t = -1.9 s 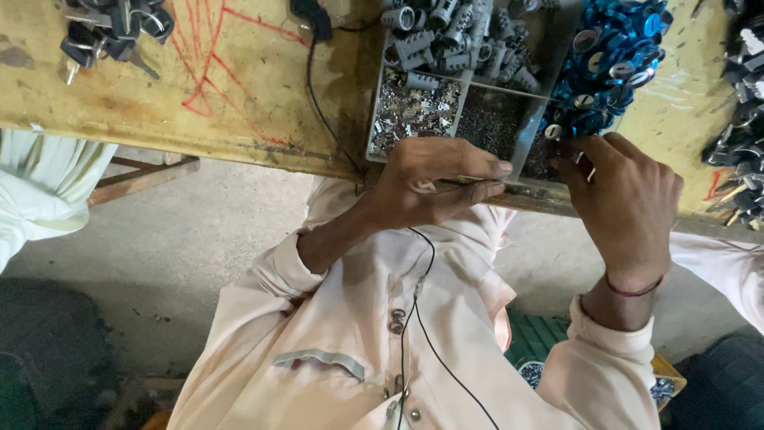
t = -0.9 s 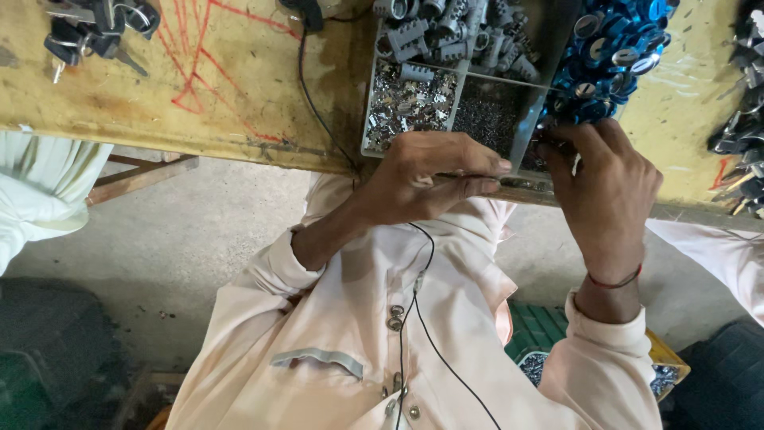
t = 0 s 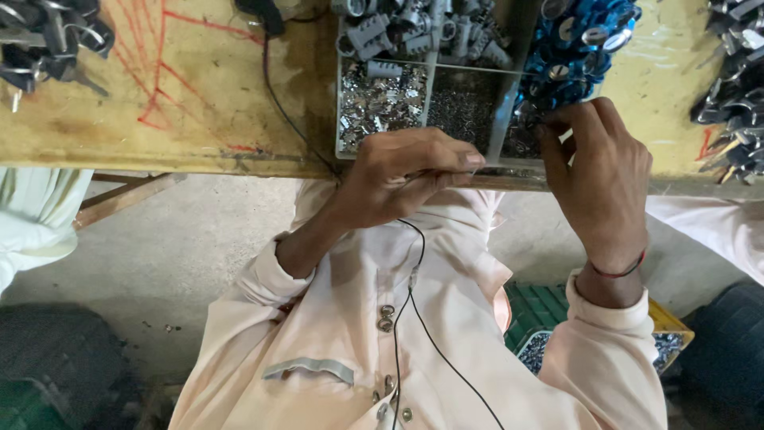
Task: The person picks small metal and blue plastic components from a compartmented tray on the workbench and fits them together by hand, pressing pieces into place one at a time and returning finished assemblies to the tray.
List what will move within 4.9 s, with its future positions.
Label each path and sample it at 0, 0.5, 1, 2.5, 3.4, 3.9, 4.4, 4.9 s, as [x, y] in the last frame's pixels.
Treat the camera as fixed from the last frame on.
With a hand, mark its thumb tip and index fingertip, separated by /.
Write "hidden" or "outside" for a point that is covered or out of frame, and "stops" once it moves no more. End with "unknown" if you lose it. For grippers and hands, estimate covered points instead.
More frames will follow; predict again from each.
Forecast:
grey lock cylinder with blue cap: hidden hidden hidden [504, 170] [485, 168] [473, 167] [487, 155] [490, 155]
left hand: [466, 177]/[463, 170] [463, 176]/[466, 169] [475, 182]/[471, 173] [473, 190]/[482, 180] [485, 197]/[509, 175] [465, 170]/[483, 149] [479, 163]/[496, 140] [479, 165]/[497, 139]
right hand: [547, 130]/[556, 131] [543, 129]/[553, 127] [552, 128]/[559, 123] [521, 172]/[517, 157] [502, 183]/[516, 147] [745, 59]/[760, 49] [721, 19]/outside [730, 16]/[745, 0]

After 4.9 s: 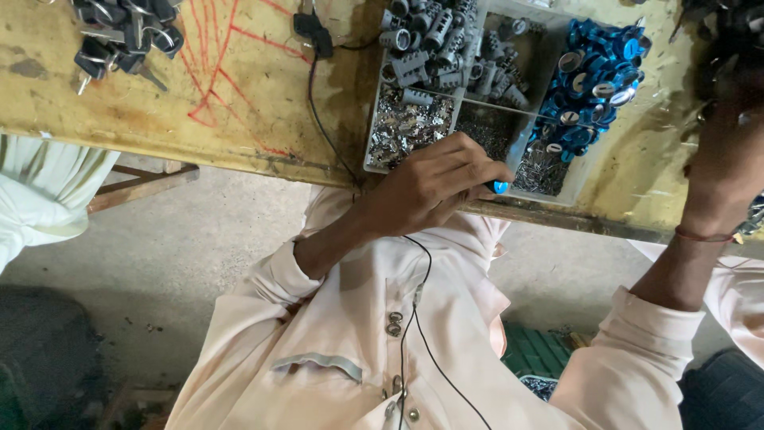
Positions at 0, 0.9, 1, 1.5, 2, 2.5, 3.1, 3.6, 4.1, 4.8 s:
grey lock cylinder with blue cap: [498, 186] [499, 190] [502, 192] [495, 220] [504, 240] [626, 131] stops
pair of black-headed keys on a ring: hidden hidden [724, 164] [524, 228] [521, 241] [616, 165] stops
tiny metal plate: hidden hidden hidden hidden hidden hidden hidden hidden [435, 181] [497, 206]
left hand: [487, 195]/[506, 172] [489, 203]/[505, 177] [485, 204]/[511, 178] [475, 227]/[500, 208] [496, 248]/[512, 227] [416, 166]/[418, 161] [425, 167]/[417, 157] [417, 167]/[422, 151] [435, 184]/[433, 171] [481, 210]/[496, 193]
right hand: [721, 92]/[733, 80] [746, 148]/[743, 129] [747, 190]/[716, 148] [533, 229]/[539, 191] [515, 241]/[528, 204] [625, 163]/[643, 135] [479, 169]/[490, 162] [479, 165]/[489, 158] [496, 166]/[503, 155] [503, 204]/[502, 201]

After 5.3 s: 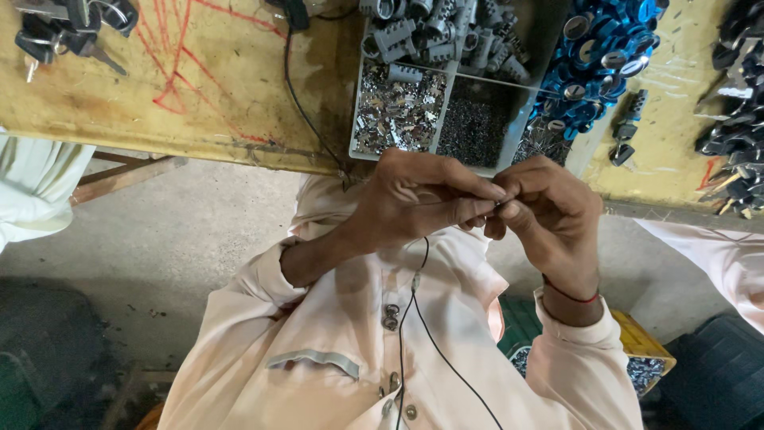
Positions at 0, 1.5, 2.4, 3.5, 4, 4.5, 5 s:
tiny metal plate: [499, 203] [482, 184] [501, 185] [508, 200] [477, 214] [472, 217] [470, 204]
left hand: [480, 207]/[493, 192] [475, 186]/[476, 175] [486, 188]/[498, 178] [489, 201]/[499, 190] [468, 221]/[477, 207] [462, 224]/[471, 213] [465, 210]/[473, 198]
right hand: [507, 203]/[503, 197] [563, 151]/[556, 144] [501, 194]/[518, 185] [515, 201]/[521, 199] [473, 218]/[489, 208] [466, 223]/[484, 205] [466, 212]/[485, 195]

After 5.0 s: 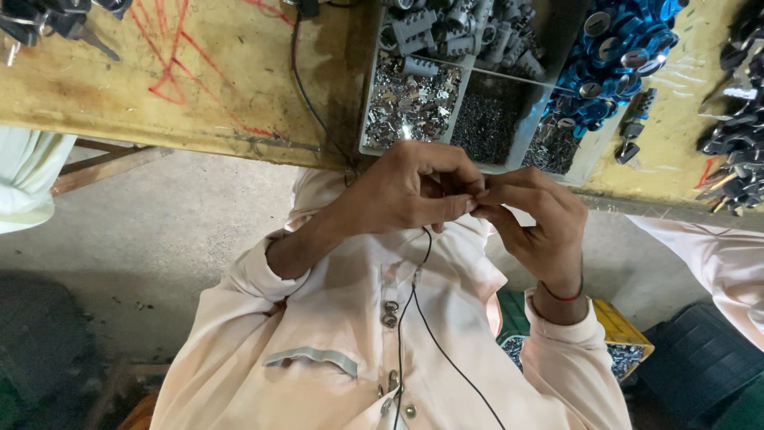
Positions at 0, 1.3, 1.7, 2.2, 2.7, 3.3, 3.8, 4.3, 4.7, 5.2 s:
grey lock cylinder: hidden hidden [509, 21] [512, 169] [511, 176] [509, 181] [504, 190] [503, 187] [507, 190] [500, 194]
tiny metal plate: [475, 201] [490, 183] [499, 177] hidden hidden hidden hidden hidden hidden hidden
left hand: [471, 207]/[478, 194] [478, 182]/[487, 176] [487, 181]/[493, 176] [496, 181]/[493, 177] [497, 182]/[489, 182] [493, 182]/[486, 182] [491, 194]/[482, 190] [488, 192]/[480, 190] [491, 192]/[484, 188] [495, 207]/[506, 182]
right hand: [470, 208]/[491, 192] [561, 121]/[568, 108] [529, 51]/[542, 32] [516, 173]/[523, 152] [525, 167]/[519, 158] [526, 171]/[518, 161] [514, 180]/[509, 172] [508, 178]/[508, 165] [516, 178]/[514, 170] [489, 191]/[508, 163]

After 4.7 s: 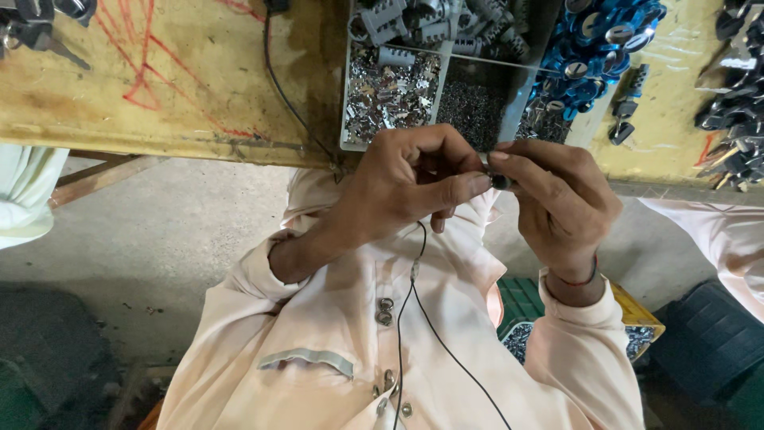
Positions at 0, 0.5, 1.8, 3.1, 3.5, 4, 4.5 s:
grey lock cylinder with blue cap: [637, 81] [637, 81] [637, 81] [643, 77] [499, 144] [499, 134] hidden
pair of black-headed keys on a ring: [622, 121] [622, 121] [622, 121] [635, 120] [558, 170] [516, 175] hidden
grey lock cylinder: [498, 179] [491, 183] [511, 170] [502, 167] [506, 182] [495, 181] hidden
left hand: [481, 182]/[474, 178] [486, 197]/[496, 170] [490, 193]/[492, 187] [501, 182]/[513, 154] [498, 189]/[510, 164] [503, 196]/[499, 164] [473, 181]/[478, 154]
right hand: [507, 166]/[504, 157] [480, 181]/[497, 151] [526, 172]/[528, 165] [627, 131]/[648, 123] [545, 176]/[602, 184] [484, 201]/[532, 156] [598, 140]/[657, 95]

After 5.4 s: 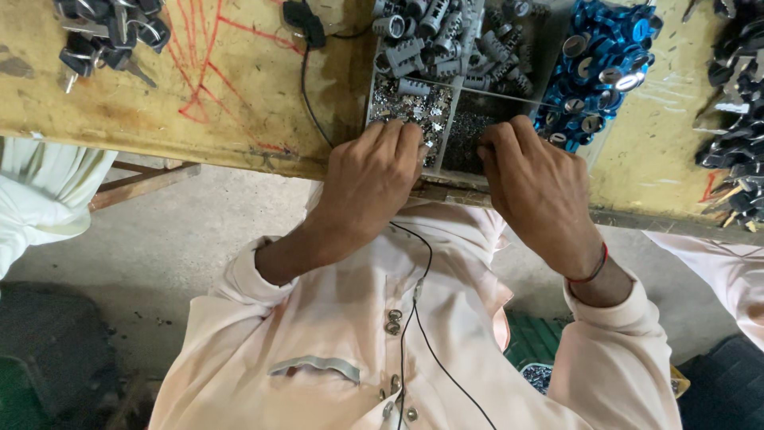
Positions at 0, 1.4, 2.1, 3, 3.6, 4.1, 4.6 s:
tiny metal plate: hidden [494, 173] [495, 185] [497, 182] [504, 178] [507, 193] [507, 193]
left hand: [417, 147]/[407, 149] [482, 174]/[488, 156] [480, 182]/[486, 167] [485, 183]/[488, 173] [492, 186]/[494, 171] [491, 195]/[500, 185] [489, 194]/[495, 181]
right hand: [482, 154]/[496, 147] [514, 170]/[503, 167] [507, 185]/[513, 170] [543, 172]/[553, 166] [566, 170]/[577, 167] [506, 200]/[517, 199] [503, 198]/[521, 194]

